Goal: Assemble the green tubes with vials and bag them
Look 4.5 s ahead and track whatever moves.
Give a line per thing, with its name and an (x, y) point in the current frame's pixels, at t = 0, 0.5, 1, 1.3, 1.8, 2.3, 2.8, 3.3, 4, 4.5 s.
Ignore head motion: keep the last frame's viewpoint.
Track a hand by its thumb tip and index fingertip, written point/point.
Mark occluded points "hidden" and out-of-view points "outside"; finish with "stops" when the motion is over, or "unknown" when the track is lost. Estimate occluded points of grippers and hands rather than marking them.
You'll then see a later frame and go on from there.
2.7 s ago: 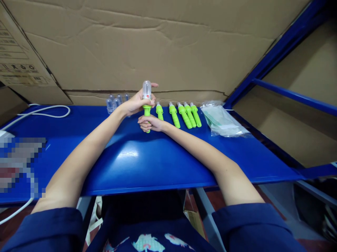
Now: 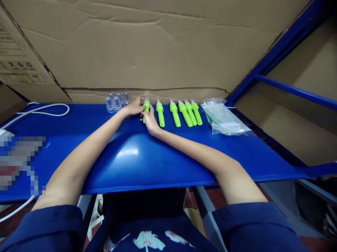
green tube: (160, 113) (160, 113) (160, 113) (160, 113) (160, 113) (160, 113) (160, 111) (160, 112) (160, 112) (144, 105)
clear plastic vial: (120, 99) (120, 99) (120, 99) hidden hidden hidden hidden (121, 93) (132, 84) (126, 85)
left hand: (147, 109)/(144, 102) (144, 109)/(142, 103) (148, 110)/(143, 105) (137, 98)/(136, 95) (125, 96)/(121, 91) (124, 101)/(122, 93) (122, 98)/(124, 94) (125, 93)/(125, 89) (136, 77)/(130, 76) (119, 75)/(120, 78)
right hand: (140, 112)/(146, 103) (138, 114)/(140, 105) (156, 107)/(157, 104) (155, 109)/(157, 105) (154, 112)/(156, 107) (154, 112)/(156, 104) (158, 112)/(158, 102) (158, 112)/(157, 102) (158, 112)/(155, 101) (144, 109)/(137, 99)

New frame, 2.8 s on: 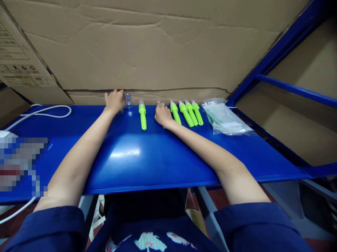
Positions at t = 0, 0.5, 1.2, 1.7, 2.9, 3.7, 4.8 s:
green tube: (161, 112) (161, 112) (160, 113) (144, 105) (147, 106) (147, 102) (149, 101)
clear plastic vial: hidden (122, 95) (133, 85) (127, 86) (137, 96) (135, 87) (141, 85)
left hand: (123, 99)/(125, 95) (126, 94)/(126, 90) (137, 79)/(131, 77) (120, 76)/(121, 79) (145, 98)/(141, 94) (145, 88)/(141, 87) (149, 87)/(145, 83)
right hand: (159, 113)/(159, 102) (158, 113)/(158, 102) (159, 112)/(156, 102) (145, 110)/(138, 100) (144, 107)/(146, 104) (147, 105)/(145, 102) (143, 107)/(151, 105)

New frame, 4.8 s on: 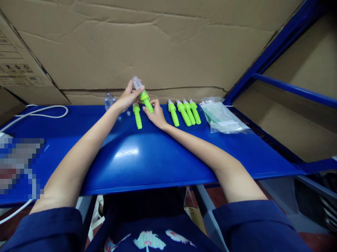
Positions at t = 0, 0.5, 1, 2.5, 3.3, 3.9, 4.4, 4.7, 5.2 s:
green tube: (146, 101) (147, 100) (145, 101) (142, 104) (144, 106) (145, 107) (145, 107) (145, 109) (146, 114)
clear plastic vial: (137, 84) (139, 83) (137, 84) (132, 85) (140, 83) (142, 83) (139, 84) (139, 86) (139, 92)
left hand: (146, 86)/(142, 82) (148, 86)/(143, 82) (146, 85)/(142, 81) (142, 89)/(131, 77) (150, 91)/(141, 79) (151, 92)/(144, 81) (149, 90)/(142, 80) (148, 92)/(141, 84) (146, 95)/(141, 98)
right hand: (141, 106)/(148, 105) (144, 105)/(145, 105) (146, 104)/(143, 108) (138, 109)/(141, 109) (138, 111)/(142, 111) (137, 111)/(143, 105) (141, 109)/(141, 110) (139, 110)/(142, 110) (144, 105)/(145, 95)

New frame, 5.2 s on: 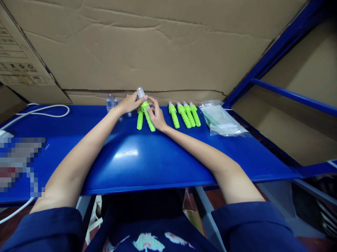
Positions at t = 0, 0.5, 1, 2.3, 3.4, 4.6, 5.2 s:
clear plastic vial: (141, 94) (147, 99) (149, 104) stops
left hand: (148, 97)/(143, 100) (146, 102)/(145, 106) (142, 111)/(144, 107) (146, 115)/(147, 106) (142, 110)/(147, 106) stops
right hand: (145, 107)/(146, 97) (145, 105)/(148, 101) (148, 108)/(149, 105) (149, 110)/(148, 104) (149, 110)/(147, 105) (160, 111)/(163, 105) (167, 110)/(168, 104)

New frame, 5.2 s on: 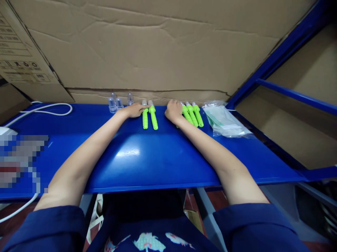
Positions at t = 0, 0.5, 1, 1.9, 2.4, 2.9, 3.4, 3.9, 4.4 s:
green tube: (176, 115) (175, 118) (168, 117) (166, 113) stops
left hand: (144, 110)/(150, 105) (144, 110)/(150, 105) (144, 109)/(150, 105) (144, 110)/(150, 105) (144, 110)/(150, 105) (138, 98)/(138, 91) (126, 96)/(115, 84) (122, 101)/(113, 89) (123, 97)/(119, 94)
right hand: (169, 110)/(171, 103) (167, 109)/(170, 104) (164, 106)/(166, 105) (162, 108)/(164, 106) stops

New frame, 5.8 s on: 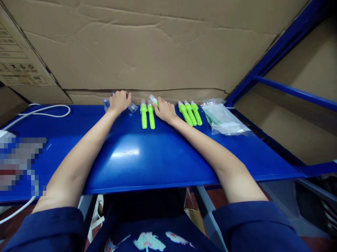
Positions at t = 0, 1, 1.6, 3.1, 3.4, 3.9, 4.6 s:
green tube: (158, 106) (150, 110) (152, 111) (152, 111) (152, 110) (149, 105) (150, 106)
clear plastic vial: (132, 107) (133, 105) (141, 107) (143, 108) (143, 108) (135, 103) (138, 102)
left hand: (130, 94)/(127, 97) (127, 91)/(128, 95) (140, 97)/(139, 105) (148, 114)/(144, 111) (149, 115)/(144, 110) (143, 104)/(132, 107) (147, 108)/(139, 104)
right hand: (153, 104)/(156, 101) (146, 112)/(145, 105) (145, 111)/(147, 106) (146, 110)/(145, 103) (148, 107)/(146, 102) (148, 107)/(147, 102) (152, 107)/(152, 106)

